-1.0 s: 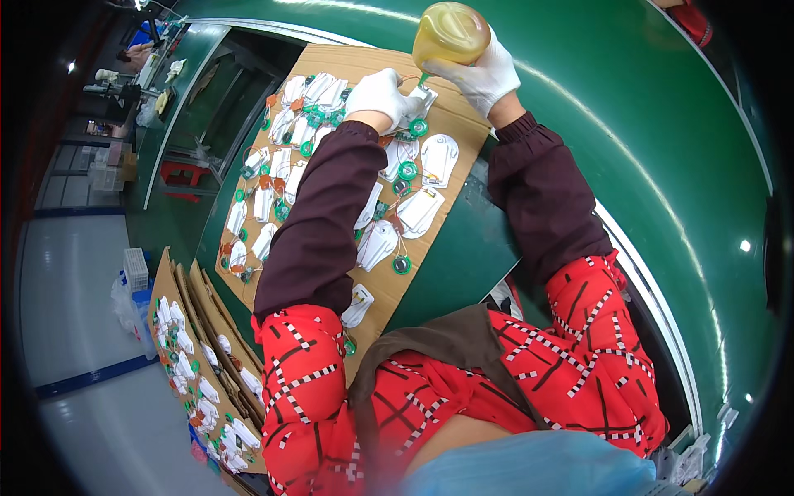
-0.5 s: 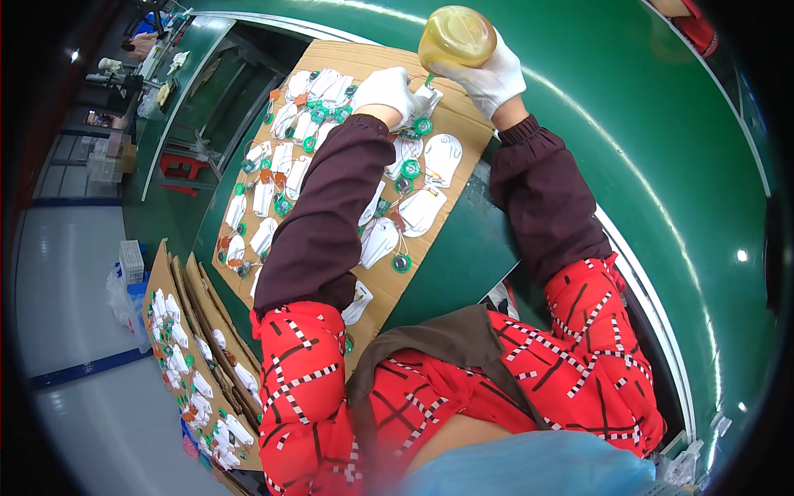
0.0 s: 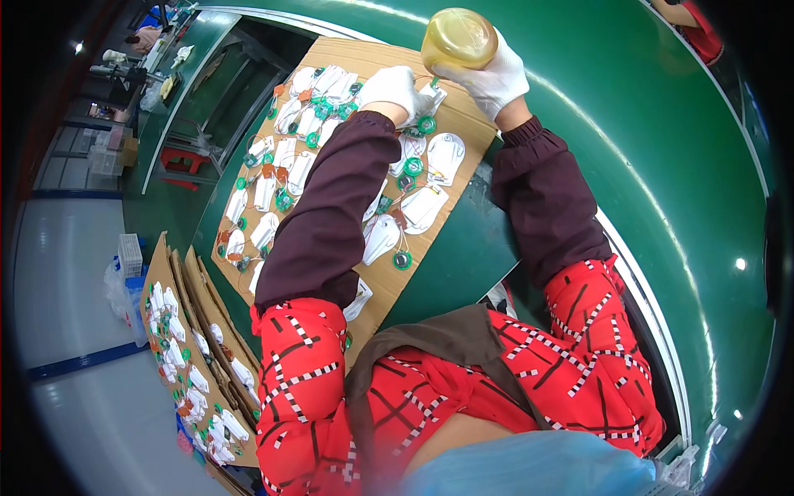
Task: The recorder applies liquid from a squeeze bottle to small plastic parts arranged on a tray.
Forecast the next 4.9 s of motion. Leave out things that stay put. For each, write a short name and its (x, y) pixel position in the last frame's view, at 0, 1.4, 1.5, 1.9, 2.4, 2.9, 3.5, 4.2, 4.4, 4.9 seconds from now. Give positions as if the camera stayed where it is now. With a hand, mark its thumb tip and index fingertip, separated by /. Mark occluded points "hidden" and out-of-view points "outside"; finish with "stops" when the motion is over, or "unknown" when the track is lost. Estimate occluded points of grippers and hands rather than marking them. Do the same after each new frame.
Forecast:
squeeze bottle of amber liquid with green nozzle: (458, 42) (476, 35) (495, 26) (572, 54) (555, 40) (558, 43) (483, 32) (442, 23) (429, 30) (415, 41)
left hand: (438, 97)/(405, 85) (437, 95)/(408, 94) (437, 94)/(408, 94) (429, 98)/(401, 91) (425, 109)/(410, 96) (384, 64)/(384, 51) (364, 94)/(359, 97) (364, 86)/(360, 83) (365, 84)/(362, 81) (368, 73)/(359, 72)
right hand: (431, 69)/(455, 23) (447, 53)/(480, 21) (465, 38)/(498, 15) (581, 45)/(561, 39) (560, 34)/(541, 28) (561, 34)/(541, 27) (475, 32)/(472, 22) (421, 37)/(431, 18) (409, 46)/(419, 23) (390, 65)/(410, 31)

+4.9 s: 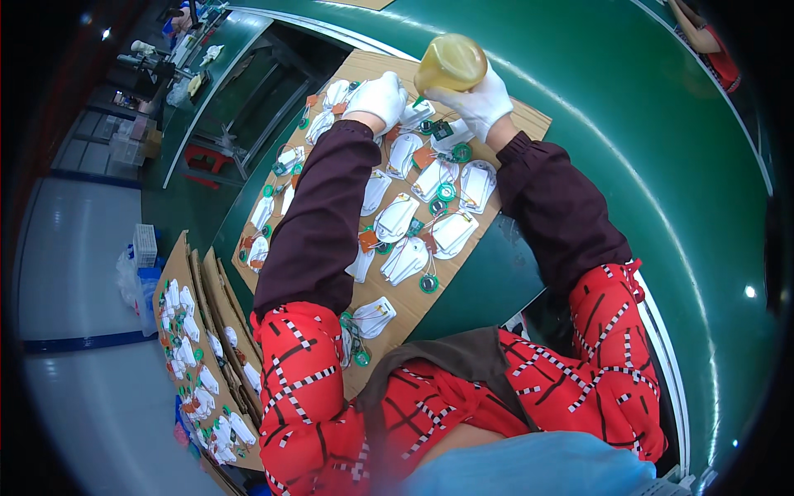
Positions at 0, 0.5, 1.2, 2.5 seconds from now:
squeeze bottle of amber liquid with green nozzle: (450, 66) (451, 70) (444, 70) (512, 37)
left hand: (400, 93)/(391, 91) (416, 116)/(399, 106) (417, 111)/(401, 105) (413, 115)/(392, 91)
right hand: (425, 88)/(445, 54) (423, 94)/(448, 53) (418, 92)/(441, 58) (488, 42)/(505, 29)

